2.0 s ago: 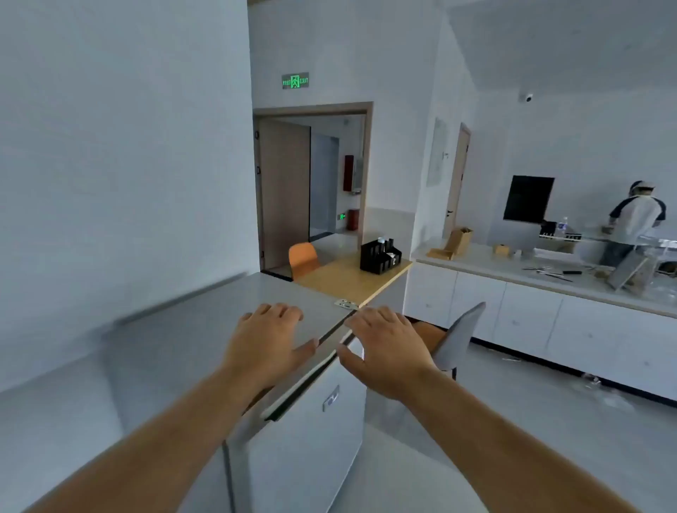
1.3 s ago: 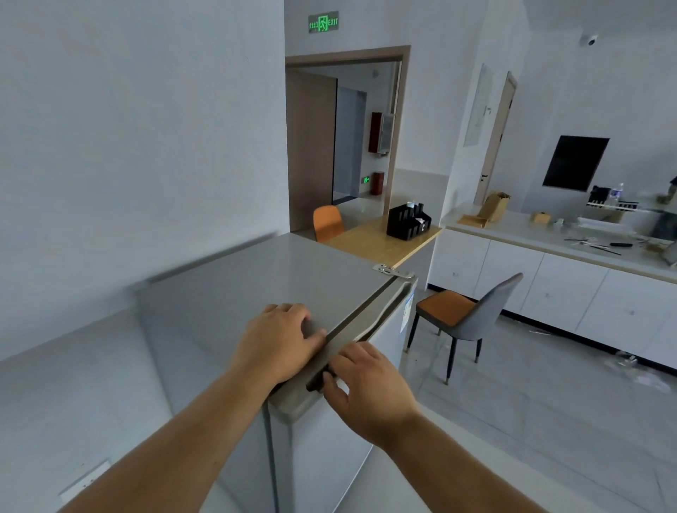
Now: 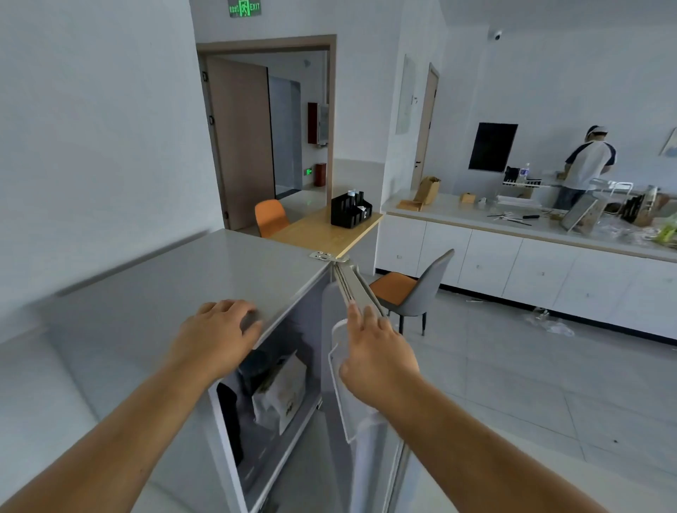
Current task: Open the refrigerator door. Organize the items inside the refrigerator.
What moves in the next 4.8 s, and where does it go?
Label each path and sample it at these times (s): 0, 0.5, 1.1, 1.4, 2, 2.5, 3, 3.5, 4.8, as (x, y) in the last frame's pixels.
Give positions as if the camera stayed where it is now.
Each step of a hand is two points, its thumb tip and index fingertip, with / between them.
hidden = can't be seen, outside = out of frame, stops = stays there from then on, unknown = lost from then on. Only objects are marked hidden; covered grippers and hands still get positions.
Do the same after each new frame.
mini fridge door: (365, 397) (410, 387) (427, 358) (436, 350) (378, 331) stops
white paper bag with yellow label: (280, 391) (280, 391) (280, 391) (280, 391) (280, 391) (283, 379) (293, 366) (283, 359) (288, 357)
clear plastic cup: hidden hidden hidden hidden hidden hidden (252, 391) (252, 391) (242, 410)
left hand: (258, 320)/(251, 309) (267, 320)/(266, 298) (271, 324)/(264, 301) (268, 324)/(262, 306) (298, 363)/(293, 353) (289, 400)/(260, 398) (310, 382)/(297, 383) (273, 381)/(271, 378) (265, 410)/(235, 418)
right hand: (347, 355)/(355, 304) (424, 343)/(423, 311) (430, 322)/(438, 290) (421, 321)/(443, 291) (395, 337)/(397, 318) (266, 381)/(280, 393) (306, 355)/(304, 354) (287, 344)/(288, 328) (269, 407)/(263, 404)

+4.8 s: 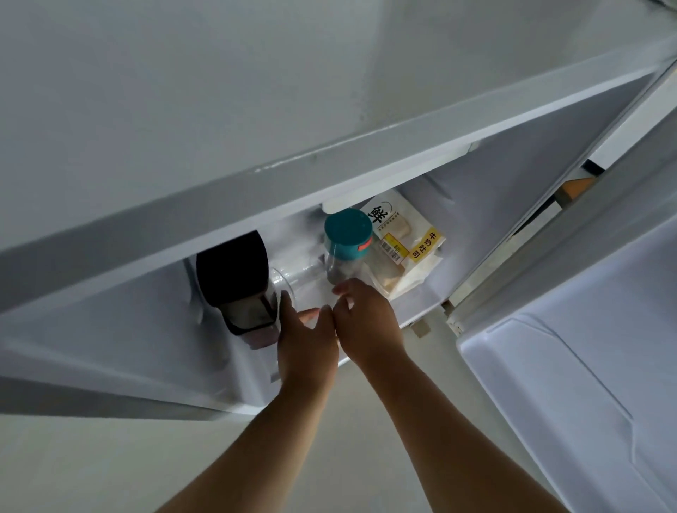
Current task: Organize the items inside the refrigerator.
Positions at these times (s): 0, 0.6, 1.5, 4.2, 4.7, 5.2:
dark brown lidded container: (236, 279) (236, 279) (222, 284) (316, 271) stops
dark brown lidded container: (257, 333) (257, 333) (257, 333) (249, 294) (262, 285) (271, 292)
clear plastic cup: (288, 294) (336, 308) hidden (369, 308) stops
left hand: (327, 307)/(287, 288) (313, 337)/(323, 326) (242, 295)/(286, 310) unknown
right hand: (339, 301)/(332, 290) (325, 290)/(346, 284) (241, 242)/(267, 266) (257, 337)/(238, 301) (268, 328)/(250, 305) (368, 309)/(362, 291)

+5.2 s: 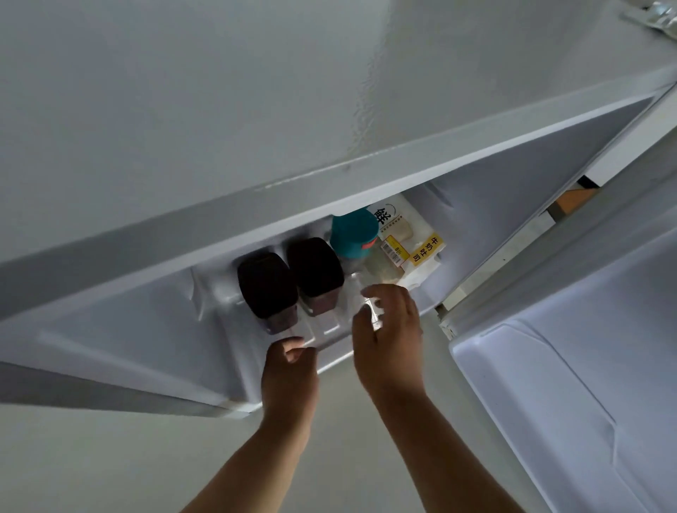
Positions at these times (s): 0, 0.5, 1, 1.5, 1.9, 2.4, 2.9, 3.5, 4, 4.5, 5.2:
clear plastic cup: (367, 305) (366, 309) (364, 303) (366, 296) (367, 298) (369, 307) (373, 309) (376, 311) (379, 348) (371, 429) outside
left hand: (313, 349)/(307, 340) (358, 315)/(338, 302) (367, 311)/(349, 298) (363, 307)/(348, 297) (352, 288)/(350, 296) (369, 294)/(360, 299) (375, 300)/(365, 301) (379, 299)/(359, 299) (381, 333)/(342, 315) (372, 411)/(335, 370) outside
right hand: (367, 310)/(362, 293) (404, 332)/(399, 333) (391, 319)/(389, 323) (392, 293)/(387, 299) (377, 266)/(383, 292) (374, 291)/(377, 302) (377, 294)/(374, 305) (381, 298)/(374, 301) (389, 332)/(384, 320) (383, 405)/(381, 375) outside/(293, 474)

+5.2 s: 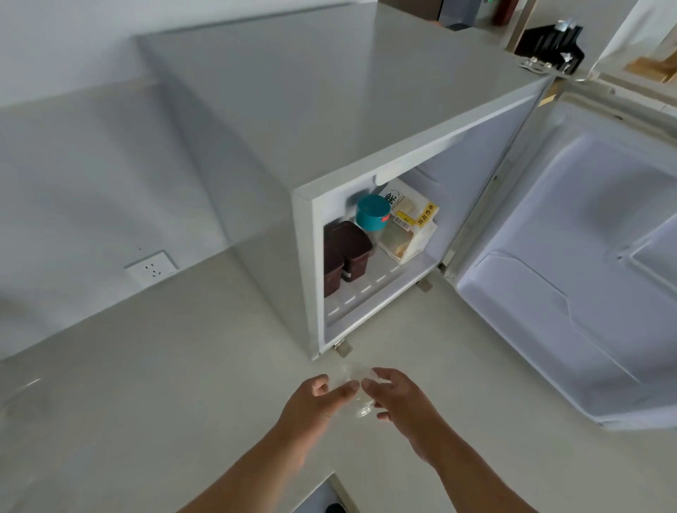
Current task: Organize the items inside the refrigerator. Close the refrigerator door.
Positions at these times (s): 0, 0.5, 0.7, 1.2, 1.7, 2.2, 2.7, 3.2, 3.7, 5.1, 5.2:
mini fridge door: (582, 254) (582, 254) (582, 254) (582, 254) (582, 254) (582, 254) (582, 254) (582, 254) (582, 254) (470, 298) (462, 297)
clear plastic cup: (354, 388) (267, 400) (242, 384) (243, 356) (241, 358) (213, 374) (213, 374) hidden hidden hidden hidden
left hand: (362, 383)/(353, 383) (277, 391)/(269, 377) (251, 378)/(251, 367) (249, 349)/(245, 348) (250, 351)/(246, 358) (244, 342)/(241, 340) (299, 349)/(315, 346) (570, 297)/(548, 188) (535, 153)/(486, 73) (448, 118)/(445, 105) (459, 119)/(442, 111)
right hand: (365, 382)/(367, 372) (289, 396)/(305, 390) (266, 384)/(288, 379) (258, 354)/(279, 356) (259, 353)/(285, 348) (261, 351)/(280, 349) (311, 353)/(331, 341) (544, 295)/(624, 210) outside (605, 208)/(576, 227) (571, 196)/(542, 204)

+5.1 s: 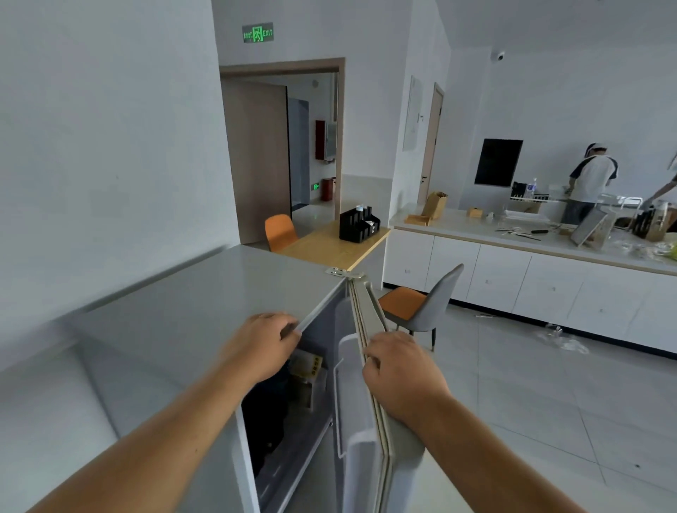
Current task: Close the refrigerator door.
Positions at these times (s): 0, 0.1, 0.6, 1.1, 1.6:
mini fridge door: (376, 418) (368, 420) (327, 428) (310, 426) (304, 422)
left hand: (297, 329)/(295, 318) (302, 329)/(294, 321) (307, 320)/(295, 320) (286, 318)/(290, 315) (274, 319)/(285, 320)
right hand: (373, 358)/(370, 368) (358, 357)/(354, 359) (303, 353)/(315, 311) (278, 350)/(295, 300) (273, 339)/(285, 301)

